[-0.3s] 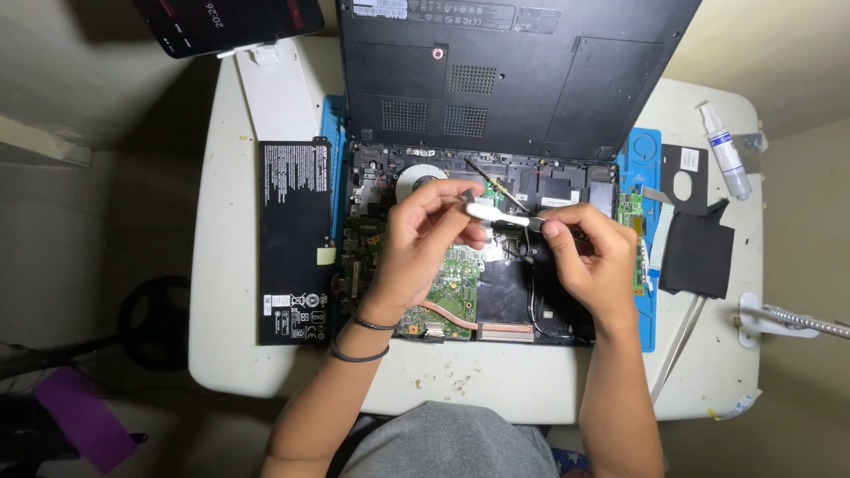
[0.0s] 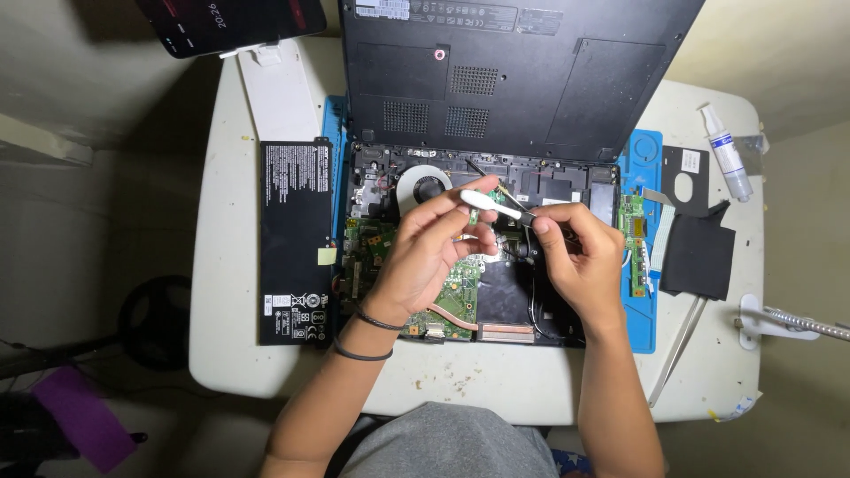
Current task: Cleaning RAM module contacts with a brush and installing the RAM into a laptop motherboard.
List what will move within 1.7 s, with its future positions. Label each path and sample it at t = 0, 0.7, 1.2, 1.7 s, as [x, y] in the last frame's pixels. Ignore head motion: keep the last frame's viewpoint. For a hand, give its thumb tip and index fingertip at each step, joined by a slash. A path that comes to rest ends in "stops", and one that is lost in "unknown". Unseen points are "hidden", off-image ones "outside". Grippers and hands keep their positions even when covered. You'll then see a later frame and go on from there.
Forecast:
left hand: [469, 209]/[490, 181] [470, 210]/[469, 171] [467, 206]/[474, 173] [458, 200]/[474, 179]
right hand: [541, 216]/[536, 220] [550, 218]/[553, 225] stops

